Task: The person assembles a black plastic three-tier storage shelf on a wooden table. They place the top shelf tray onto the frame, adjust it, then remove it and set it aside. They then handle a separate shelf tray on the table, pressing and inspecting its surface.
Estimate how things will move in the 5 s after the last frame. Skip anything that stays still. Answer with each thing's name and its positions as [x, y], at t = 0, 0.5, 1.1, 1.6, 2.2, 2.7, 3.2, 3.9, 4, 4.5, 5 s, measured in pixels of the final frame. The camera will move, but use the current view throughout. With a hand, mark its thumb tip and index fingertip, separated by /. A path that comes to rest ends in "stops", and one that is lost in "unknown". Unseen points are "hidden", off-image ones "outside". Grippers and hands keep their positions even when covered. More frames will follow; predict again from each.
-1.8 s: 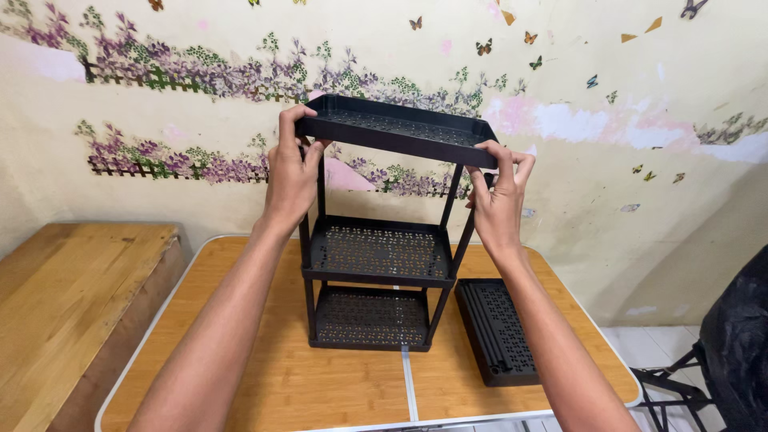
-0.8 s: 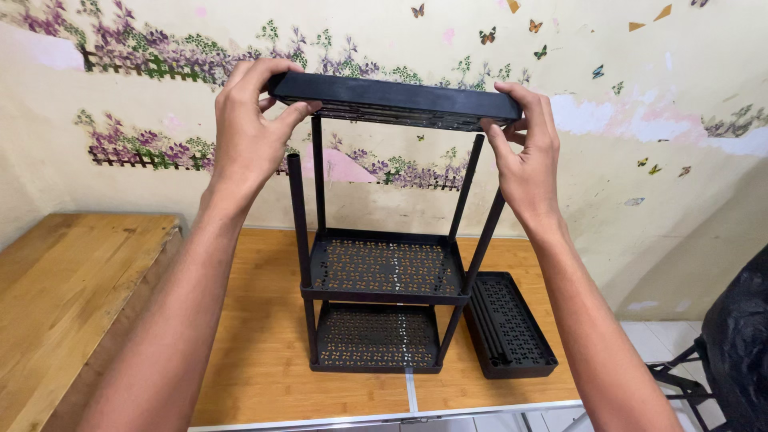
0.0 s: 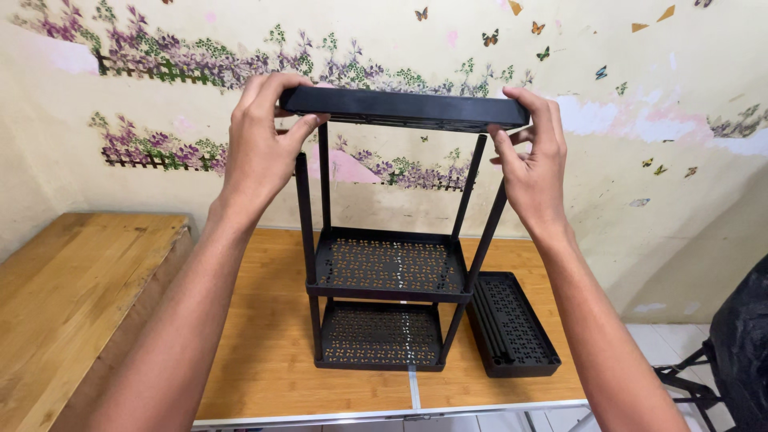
black perforated shelf tray: [404, 108] [404, 134] [401, 131] [403, 126] [408, 125] [415, 128] [416, 130] [421, 131] [416, 131] [409, 122] [425, 122]
black two-tier rack frame with posts: [388, 271] [388, 271] [383, 260] [389, 244] [391, 237] [384, 238] [387, 243] [382, 249] [377, 250] [383, 241] [399, 240]
left hand: [319, 117]/[307, 90] [326, 153]/[310, 126] [327, 151]/[307, 122] [343, 150]/[324, 124] [321, 138]/[322, 112] [377, 77]/[356, 66] [374, 118]/[344, 118] [353, 114]/[344, 119] [351, 115]/[348, 116] [363, 134]/[386, 126] [408, 183]/[409, 134]
right hand: [493, 129]/[505, 88] [486, 171]/[499, 144] [478, 166]/[496, 145] [487, 151]/[496, 128] [410, 169]/[407, 135] [414, 165]/[414, 146] [429, 164]/[419, 146] [413, 197]/[433, 150] [411, 204]/[428, 150] [456, 177]/[449, 132] [443, 173]/[432, 151]

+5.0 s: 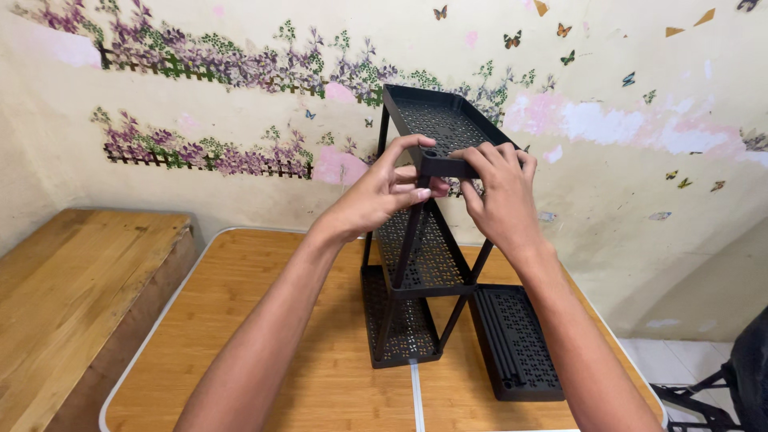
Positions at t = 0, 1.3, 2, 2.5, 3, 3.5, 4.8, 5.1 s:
black perforated shelf tray: [449, 130] [436, 132] [433, 135] [437, 142] [439, 138] [437, 137] [437, 151] [417, 142]
black two-tier rack frame with posts: [420, 254] [421, 248] [417, 246] [419, 253] [418, 250] [422, 250] [396, 264] [383, 273]
left hand: [427, 192]/[431, 142] [430, 118]/[413, 122] [429, 130]/[420, 129] [438, 87]/[420, 87] [436, 72]/[427, 80] [427, 120]/[409, 121] [359, 89]/[358, 96] [327, 104]/[324, 99]
right hand: [464, 184]/[454, 160] [446, 190]/[451, 149] [452, 143]/[478, 133] [451, 153]/[483, 138] [454, 142]/[486, 134] [457, 140]/[486, 135] [532, 146]/[524, 133] [475, 246]/[496, 202]

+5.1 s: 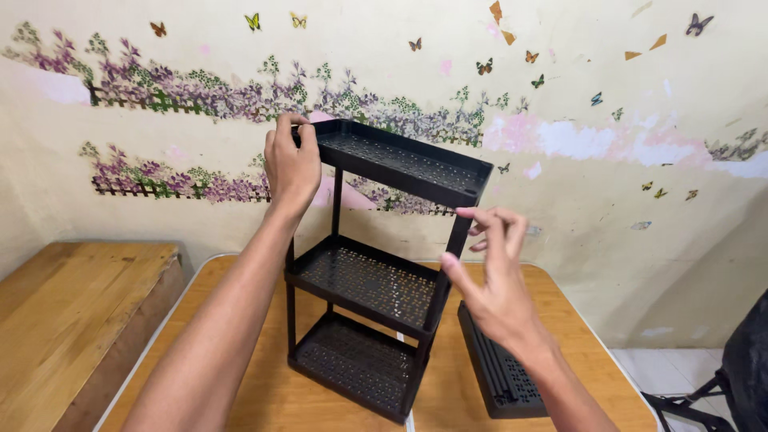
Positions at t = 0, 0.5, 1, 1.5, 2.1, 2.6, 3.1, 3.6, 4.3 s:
black perforated shelf tray: [394, 158] [396, 147] [427, 154] [431, 156] [429, 163] [432, 164] [435, 157] [431, 156] [438, 164]
black two-tier rack frame with posts: [367, 287] [383, 277] [403, 272] [406, 274] [402, 276] [405, 279] [411, 268] [410, 268] [416, 273]
left hand: [304, 127]/[302, 123] [312, 142]/[316, 128] [396, 150]/[378, 141] [396, 198]/[363, 152] [397, 107]/[390, 100] [404, 140]/[380, 130] [408, 127]/[398, 123] [412, 134]/[404, 130] [403, 133]/[390, 123]
right hand: [449, 255]/[467, 213] [474, 203]/[496, 152] [427, 199]/[424, 156] [428, 193]/[415, 165] [418, 206]/[399, 175] [410, 208]/[410, 183] [454, 189]/[433, 162] [449, 191]/[429, 162] [453, 191]/[435, 166]

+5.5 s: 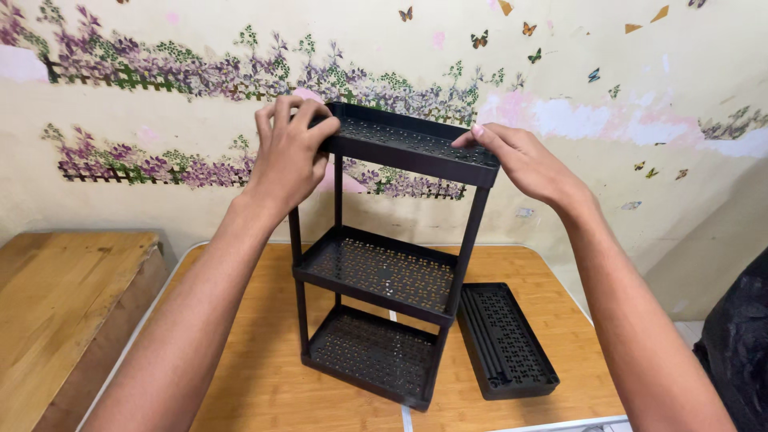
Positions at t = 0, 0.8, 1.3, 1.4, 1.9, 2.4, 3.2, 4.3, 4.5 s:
black perforated shelf tray: [398, 140] [377, 160] [395, 155] [387, 157] [397, 149] [384, 142] [394, 144] stops
black two-tier rack frame with posts: [378, 276] [369, 288] [385, 283] [384, 283] [385, 276] [379, 262] [379, 263] [393, 266] [393, 273]
left hand: [320, 153]/[336, 129] [332, 147]/[316, 109] [375, 134]/[359, 121] [373, 130]/[360, 137] [395, 159]/[369, 150] [369, 80]/[335, 61] [380, 108]/[370, 115] [369, 195]/[372, 159] [336, 190]/[341, 159]
right hand: [479, 131]/[462, 149] [456, 146]/[429, 157] [459, 145]/[457, 174] [449, 149]/[449, 168] [429, 162]/[436, 156] [417, 144]/[427, 145] [424, 128]/[418, 136] [417, 192]/[412, 149] [462, 188]/[455, 149]

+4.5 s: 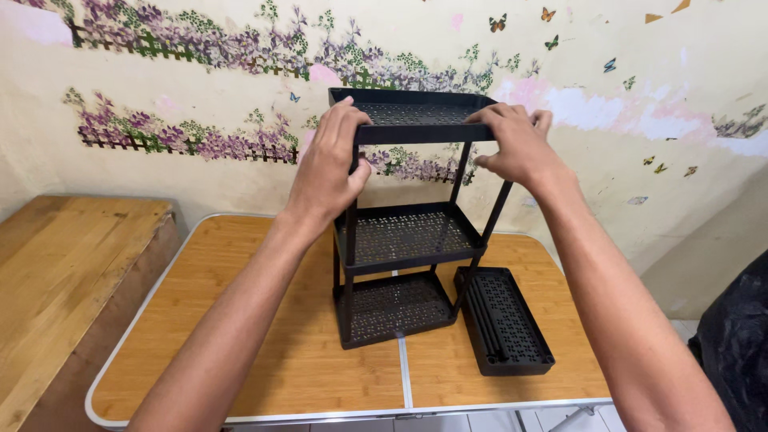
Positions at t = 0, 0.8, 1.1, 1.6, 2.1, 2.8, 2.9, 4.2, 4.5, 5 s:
black two-tier rack frame with posts: [406, 241] [389, 239] [388, 239] [388, 238] [390, 238] [391, 237] [391, 237] [393, 239] [391, 239] [387, 239]
left hand: [356, 158]/[364, 127] [317, 137]/[307, 96] [313, 141]/[302, 97] [315, 137]/[301, 98] outside/[322, 7] [356, 72]/[342, 69] [406, 86]/[390, 90] [428, 109]/[403, 115] [377, 110]/[377, 106] [327, 109]/[309, 91]

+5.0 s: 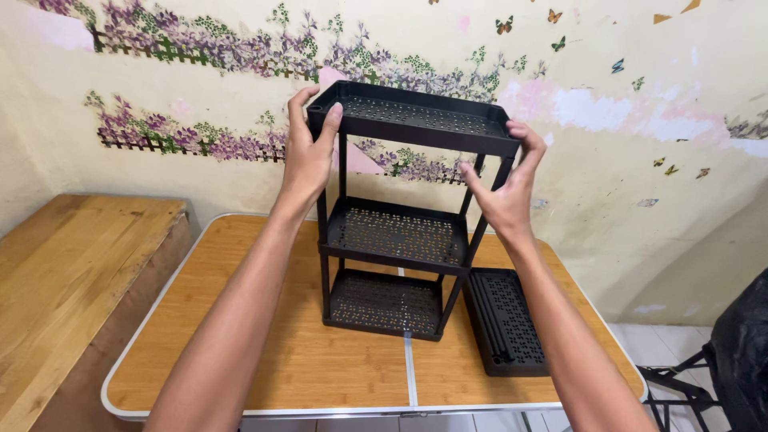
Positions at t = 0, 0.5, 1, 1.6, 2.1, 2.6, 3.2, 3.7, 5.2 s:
black perforated shelf tray: [415, 118] [421, 117] [413, 120] [408, 113] [412, 113] [410, 117] [401, 114] [403, 118] [440, 123]
black two-tier rack frame with posts: [395, 238] [401, 237] [396, 239] [403, 235] [406, 233] [413, 236] [411, 234] [399, 239] [425, 237]
left hand: [337, 109]/[319, 92] [339, 144]/[325, 99] [318, 139]/[315, 115] [437, 143]/[464, 117] [468, 149]/[508, 129] [498, 124]/[494, 122] [477, 133]/[463, 130] [443, 124]/[452, 134] [442, 128]/[420, 118]
right hand: [466, 165]/[513, 129] [501, 170]/[517, 127] [501, 172]/[515, 135] [516, 162]/[517, 120] [514, 161]/[518, 125] [517, 169]/[515, 126] [528, 106]/[499, 104] [516, 110]/[494, 132] [496, 55]/[499, 65]

